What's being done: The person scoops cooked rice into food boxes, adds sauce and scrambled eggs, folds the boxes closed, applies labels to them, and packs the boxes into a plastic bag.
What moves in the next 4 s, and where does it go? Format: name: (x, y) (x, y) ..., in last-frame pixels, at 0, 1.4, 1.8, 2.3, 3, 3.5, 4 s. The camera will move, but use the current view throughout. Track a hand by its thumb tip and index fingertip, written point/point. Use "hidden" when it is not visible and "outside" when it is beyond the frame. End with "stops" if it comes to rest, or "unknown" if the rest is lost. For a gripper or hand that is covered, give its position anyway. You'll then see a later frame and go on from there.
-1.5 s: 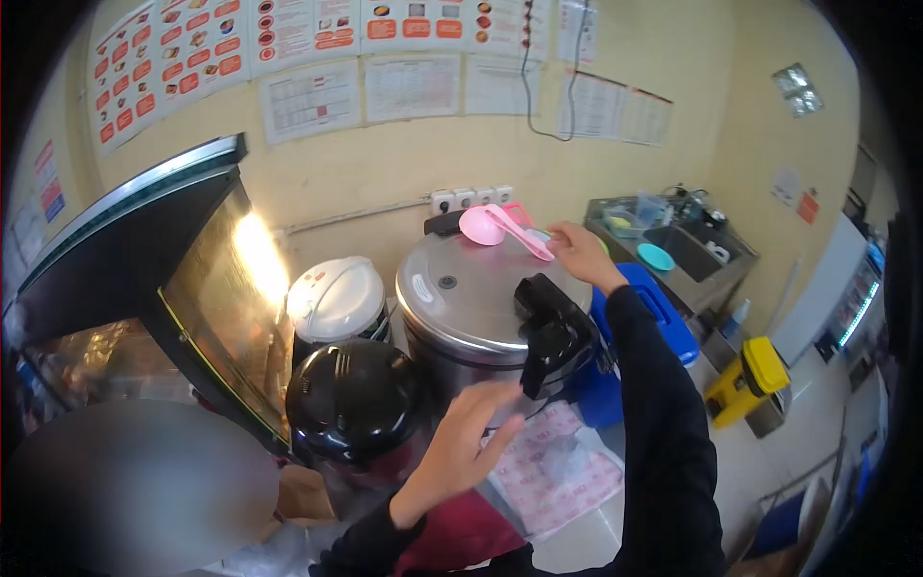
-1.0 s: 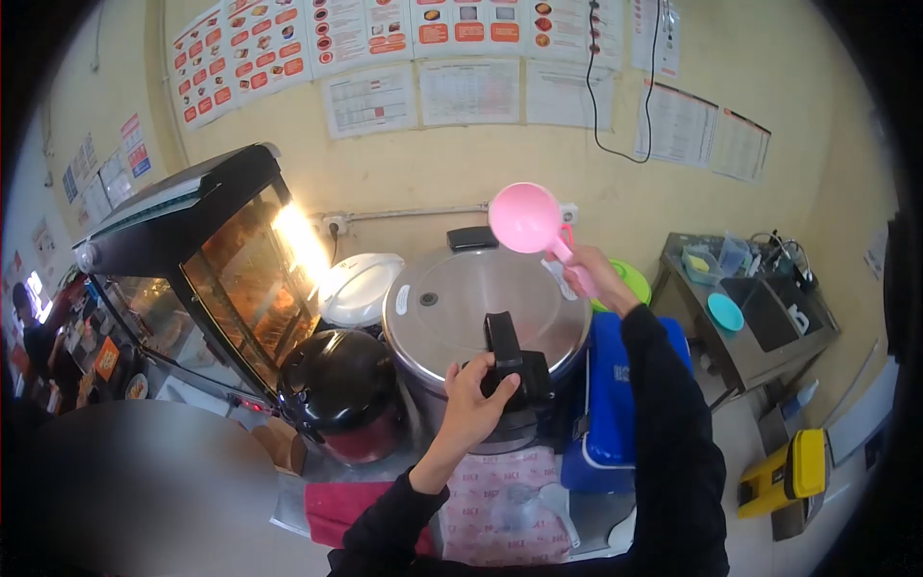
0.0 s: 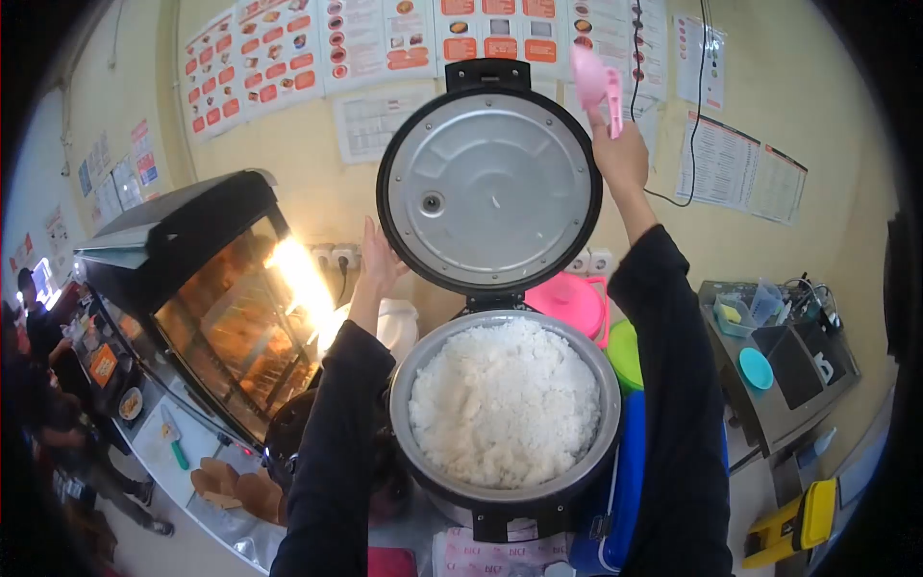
pink plastic rice scoop: (596, 84) (525, 416) (516, 407) (523, 445) (524, 442) (526, 429) (520, 378)
brown paper food box: (261, 495) (261, 495) (264, 496) (237, 531) (305, 542) (343, 538) (358, 540)
left hand: (367, 214)/(398, 216) (277, 543)/(251, 525) (289, 520)/(237, 500) (270, 545)/(222, 544) outside/(275, 540) outside/(317, 539) outside/(313, 531)
right hand: (595, 116)/(617, 129) (557, 420)/(546, 392) (560, 401)/(542, 376) (573, 455)/(553, 416) (555, 436)/(552, 422) (557, 423)/(563, 428) (550, 376)/(544, 353)

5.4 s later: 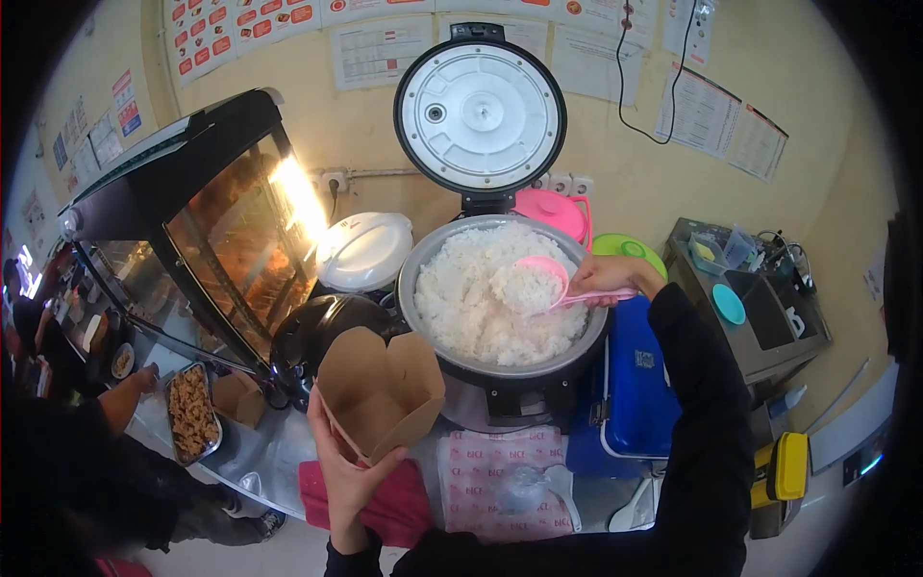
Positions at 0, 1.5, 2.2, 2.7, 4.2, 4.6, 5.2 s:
pink plastic rice scoop: (545, 287) (446, 355) (446, 393) (448, 442) (540, 262) (522, 319) (543, 290)
brown paper food box: (379, 394) (435, 375) (427, 415) (413, 428) (396, 486) (391, 469) (400, 405)
left hand: (409, 453)/(324, 380) (471, 405)/(368, 353) (462, 441)/(363, 393) (457, 470)/(357, 415) (413, 514)/(379, 482) (417, 513)/(386, 480) (426, 455)/(367, 401)
right hand: (571, 293)/(578, 307) (514, 332)/(496, 300) (540, 385)/(519, 342) (519, 423)/(490, 389) (567, 256)/(579, 252) (553, 309)/(561, 304) (578, 299)/(583, 302)

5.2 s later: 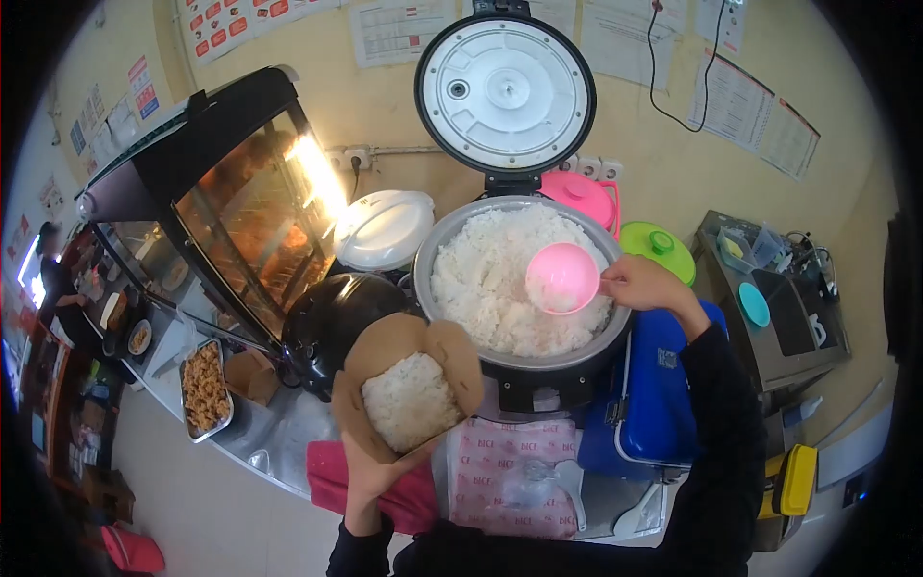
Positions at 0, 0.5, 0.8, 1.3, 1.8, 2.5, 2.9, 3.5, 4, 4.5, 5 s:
pink plastic rice scoop: (565, 278) (441, 389) (409, 439) (447, 262) (511, 222) (542, 308) (550, 315) (564, 267) (537, 296) (546, 295) (542, 321)
brown paper food box: (408, 392) (434, 435) (414, 460) (271, 450) (276, 439) stops
brown paper food box: (251, 375) (251, 375) (251, 375) (251, 375) (251, 375) (251, 375) (251, 375) (250, 375) (252, 377) (215, 374) (223, 415)
left hand: (431, 447)/(373, 387) (469, 469)/(379, 397) (450, 484)/(365, 423) (298, 470)/(252, 455) (250, 451)/(228, 426) (259, 412)/(226, 386) (250, 408)/(215, 380) (253, 395)/(220, 362) (260, 403)/(225, 370) (224, 393)/(187, 377) (220, 440)/(180, 420)
right hand: (602, 290)/(607, 293) (524, 365)/(500, 332) (467, 413)/(437, 384) (503, 271)/(495, 229) (541, 215)/(538, 202) (577, 307)/(578, 289) (579, 308)/(589, 305) (593, 268)/(602, 265) (576, 301)/(577, 289) (575, 289)/(585, 284) (581, 313)/(559, 288)

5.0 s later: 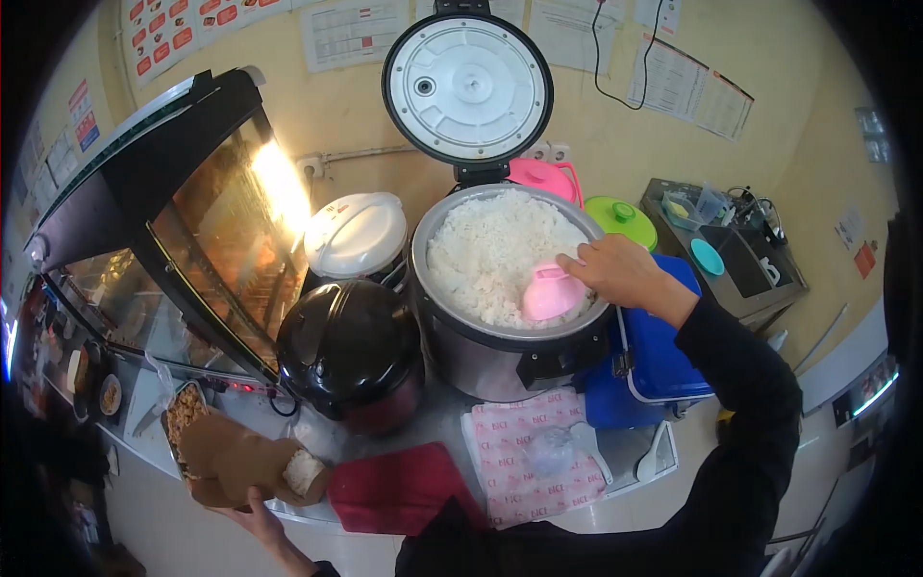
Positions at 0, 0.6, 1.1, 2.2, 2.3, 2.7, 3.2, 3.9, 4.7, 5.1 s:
pink plastic rice scoop: (554, 291) (552, 284) (549, 249) (546, 265) (553, 254) (517, 248) (506, 295) (561, 239) (428, 356) (436, 448)
brown paper food box: (235, 462) (340, 451) (369, 407) (399, 340) (398, 324) (356, 339) (362, 382) (423, 335) (431, 396) (415, 434)
left hand: (247, 490)/(192, 480) (375, 504)/(334, 471) (412, 456)/(340, 427) (446, 388)/(344, 323) (444, 375)/(350, 304) (396, 382)/(305, 341) (392, 425)/(310, 380) (458, 385)/(374, 320) (466, 442)/(368, 390) (449, 473)/(344, 438)
right hand: (588, 278)/(564, 260) (574, 267)/(586, 265) (582, 242)/(596, 247) (567, 270)/(575, 290) (573, 260)/(583, 281) (552, 245)/(568, 258) (538, 284)/(550, 280) (589, 243)/(605, 259) (493, 326)/(478, 290) (472, 409)/(429, 392)

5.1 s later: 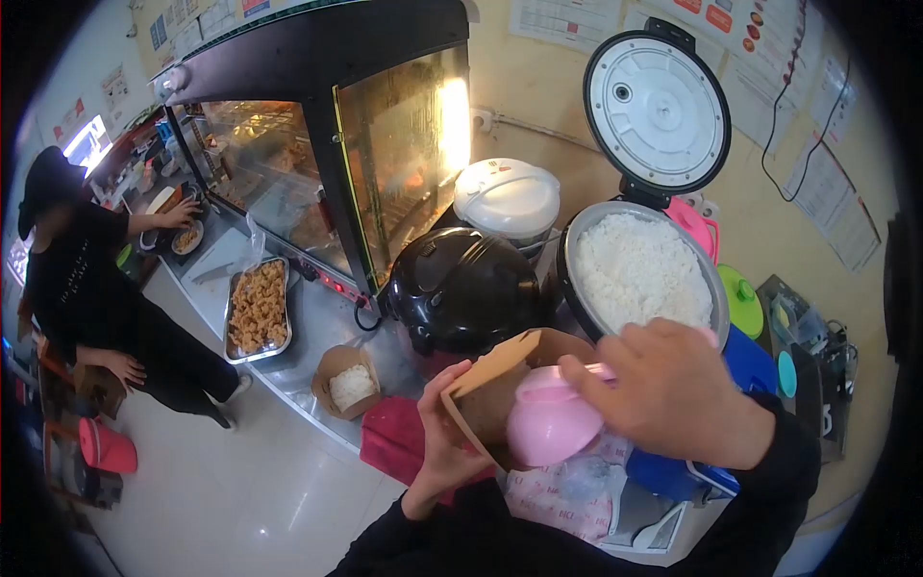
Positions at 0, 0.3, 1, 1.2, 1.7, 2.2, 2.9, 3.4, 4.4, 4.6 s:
pink plastic rice scoop: (555, 414) (505, 391) (560, 397) (638, 365) (674, 321) (665, 327) (646, 330) (564, 427) (566, 451) (650, 375)
brown paper food box: (502, 400) (479, 391) (524, 401) (519, 396) (487, 405) (520, 396) (559, 401) (524, 428) (528, 464) (538, 459)
left hand: (521, 448)/(450, 371) (509, 437)/(437, 357) (553, 447)/(503, 366) (531, 437)/(509, 375) (500, 455)/(484, 408) (523, 440)/(475, 376) (559, 451)/(510, 370) (536, 469)/(483, 394) (520, 505)/(498, 420) (516, 506)/(500, 421)
right hand: (605, 391)/(578, 359) (594, 385)/(569, 339) (616, 393)/(599, 354) (709, 366)/(698, 326) (700, 319)/(705, 311) (692, 314)/(692, 310) (696, 324)/(685, 304) (617, 407)/(608, 380) (609, 431)/(603, 421) (683, 372)/(674, 389)

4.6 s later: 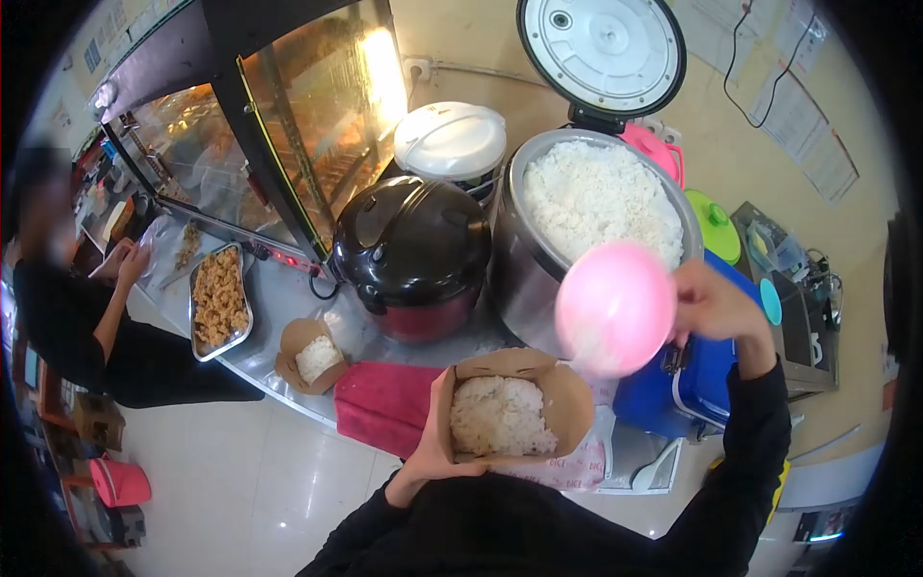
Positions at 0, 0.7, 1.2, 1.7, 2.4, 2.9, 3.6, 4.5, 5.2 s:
pink plastic rice scoop: (617, 307) (536, 390) (455, 400) (414, 415) (416, 427) (468, 427) (652, 163) (321, 315) (683, 374)
brown paper food box: (509, 411) (465, 414) (428, 412) (416, 405) (402, 421) (432, 424) (435, 459) (272, 369) (247, 355)
left hand: (492, 465)/(463, 374) (469, 467)/(407, 347) (457, 459)/(404, 356) (432, 466)/(400, 368) (432, 467)/(363, 376) (452, 476)/(409, 376) (432, 487)/(396, 397) (297, 393)/(254, 374) (311, 412)/(294, 397)
right hand: (655, 302)/(647, 321) (599, 361)/(580, 325) (503, 385)/(488, 350) (472, 410)/(430, 383) (481, 421)/(477, 400) (513, 397)/(515, 390) (698, 189)/(697, 160) (325, 340)/(341, 326) (688, 405)/(698, 405)

